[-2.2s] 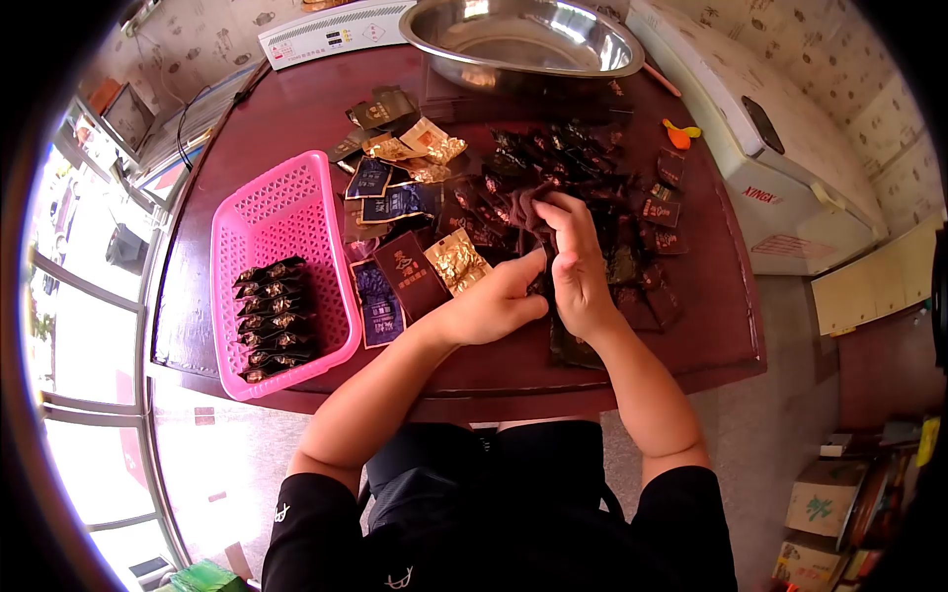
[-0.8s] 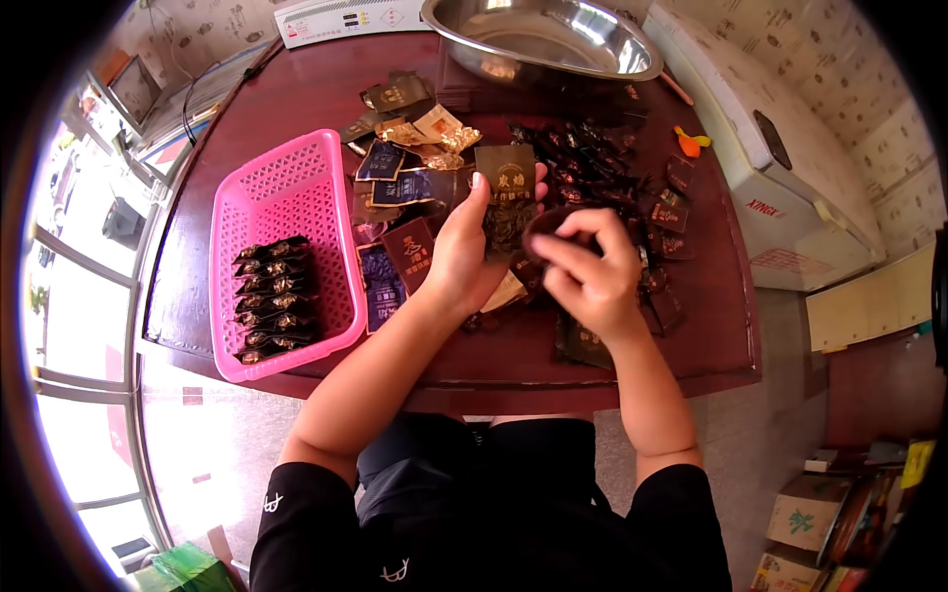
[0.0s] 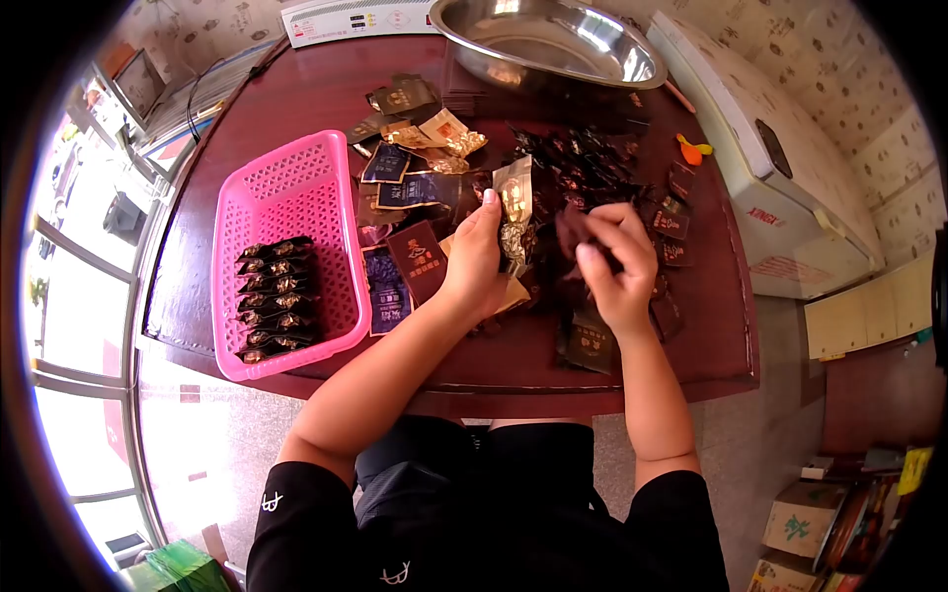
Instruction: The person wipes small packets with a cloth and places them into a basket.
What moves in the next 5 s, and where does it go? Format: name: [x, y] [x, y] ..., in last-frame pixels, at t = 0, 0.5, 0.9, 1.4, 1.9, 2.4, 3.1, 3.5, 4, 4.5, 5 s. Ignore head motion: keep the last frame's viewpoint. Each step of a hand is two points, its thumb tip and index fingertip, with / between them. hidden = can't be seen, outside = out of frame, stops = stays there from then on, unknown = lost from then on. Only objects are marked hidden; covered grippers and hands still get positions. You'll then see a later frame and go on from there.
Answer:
dark maroon cloth: [575, 234] [541, 270] [551, 259] [577, 236] [542, 263] [568, 230] [587, 207] [533, 262] [550, 250] [555, 248] [621, 234]
olive-gold foil tea packet: [514, 215] [520, 223] [530, 231] [539, 239] [531, 214] [527, 209] [571, 258] [536, 222] [533, 224] [535, 221] [537, 215]
left hand: [493, 190]/[535, 190] [503, 195]/[536, 207] [514, 199]/[544, 210] [524, 202]/[554, 219] [499, 190]/[554, 202] [475, 187]/[544, 198] [574, 252]/[584, 265] [516, 195]/[550, 214] [520, 203]/[552, 209] [517, 201]/[547, 205] [523, 212]/[543, 197]
right hand: [578, 246]/[576, 223] [541, 291]/[525, 274] [554, 276]/[546, 265] [584, 252]/[576, 235] [526, 284]/[511, 266] [566, 264]/[559, 233] [593, 220]/[599, 201] [529, 284]/[535, 255] [544, 265]/[556, 246] [548, 259]/[561, 243] [605, 235]/[626, 230]

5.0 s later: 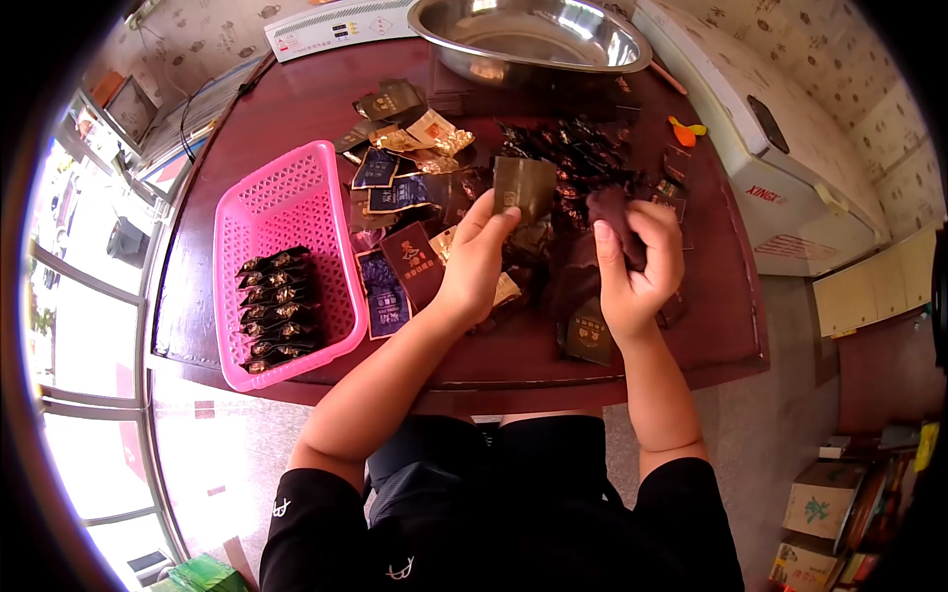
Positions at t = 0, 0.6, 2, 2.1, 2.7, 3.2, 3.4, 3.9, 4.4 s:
dark maroon cloth: [607, 219] [587, 178] [546, 209] [540, 207] [553, 260] [530, 260] [533, 260] [565, 236] [669, 272]
olive-gold foil tea packet: [524, 207] [566, 238] [511, 220] [510, 224] [473, 275] [260, 227] [272, 244] [285, 247] [285, 247]
left hand: [509, 205]/[529, 189] [566, 268]/[583, 236] [531, 217]/[531, 216] [533, 222]/[532, 214] [427, 302]/[436, 263] [248, 231]/[252, 212] [250, 244]/[262, 228] [268, 255]/[276, 239] [529, 314]/[549, 282]
right hand: [591, 222]/[611, 214] [593, 198]/[595, 172] [535, 236]/[541, 201] [537, 230]/[540, 194] [535, 285]/[540, 253] [515, 279]/[528, 247] [515, 277]/[528, 247] [556, 240]/[555, 217] [761, 205]/[719, 204]

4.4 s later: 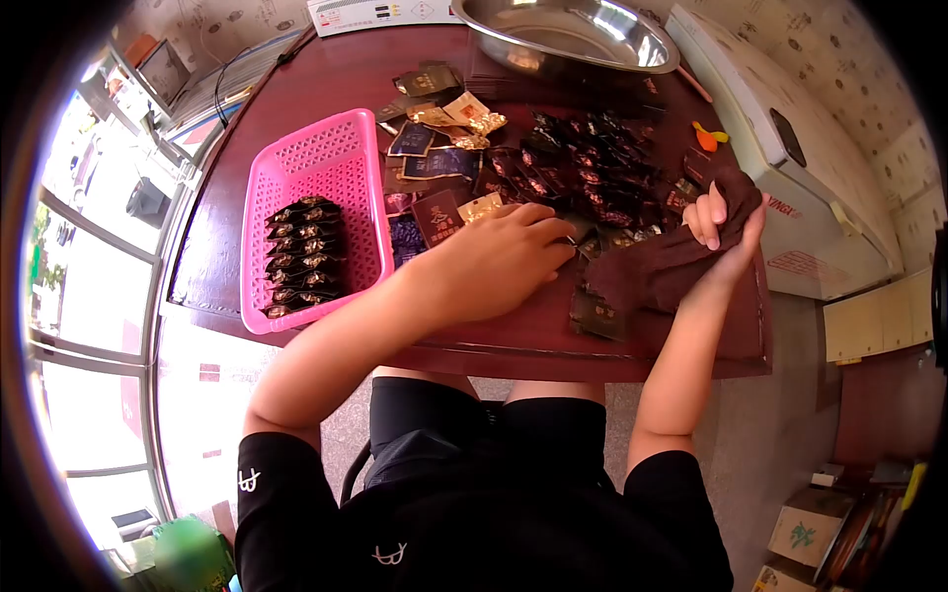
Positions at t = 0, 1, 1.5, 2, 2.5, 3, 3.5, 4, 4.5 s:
dark maroon cloth: [678, 252] [607, 198] [653, 202] [582, 178] [590, 187] [584, 202] [603, 199] [581, 221] [560, 215]
olive-gold foil tea packet: hidden [578, 180] [575, 201] [529, 156] [533, 161] [551, 185] [562, 196] [552, 188] [544, 190]
left hand: [547, 276]/[568, 249] [588, 206]/[585, 187] [575, 190]/[598, 191] [503, 140]/[550, 133] [500, 142]/[541, 142] [542, 157]/[552, 169] [554, 170]/[562, 171] [545, 158]/[555, 166] [543, 159]/[564, 182]
right hand: [767, 197]/[728, 192] [588, 212]/[601, 199] [681, 180]/[680, 178] [578, 201]/[588, 192] [589, 198]/[593, 191] [578, 211]/[588, 202] [592, 200]/[601, 192] [575, 226]/[581, 215] [549, 243]/[561, 229]

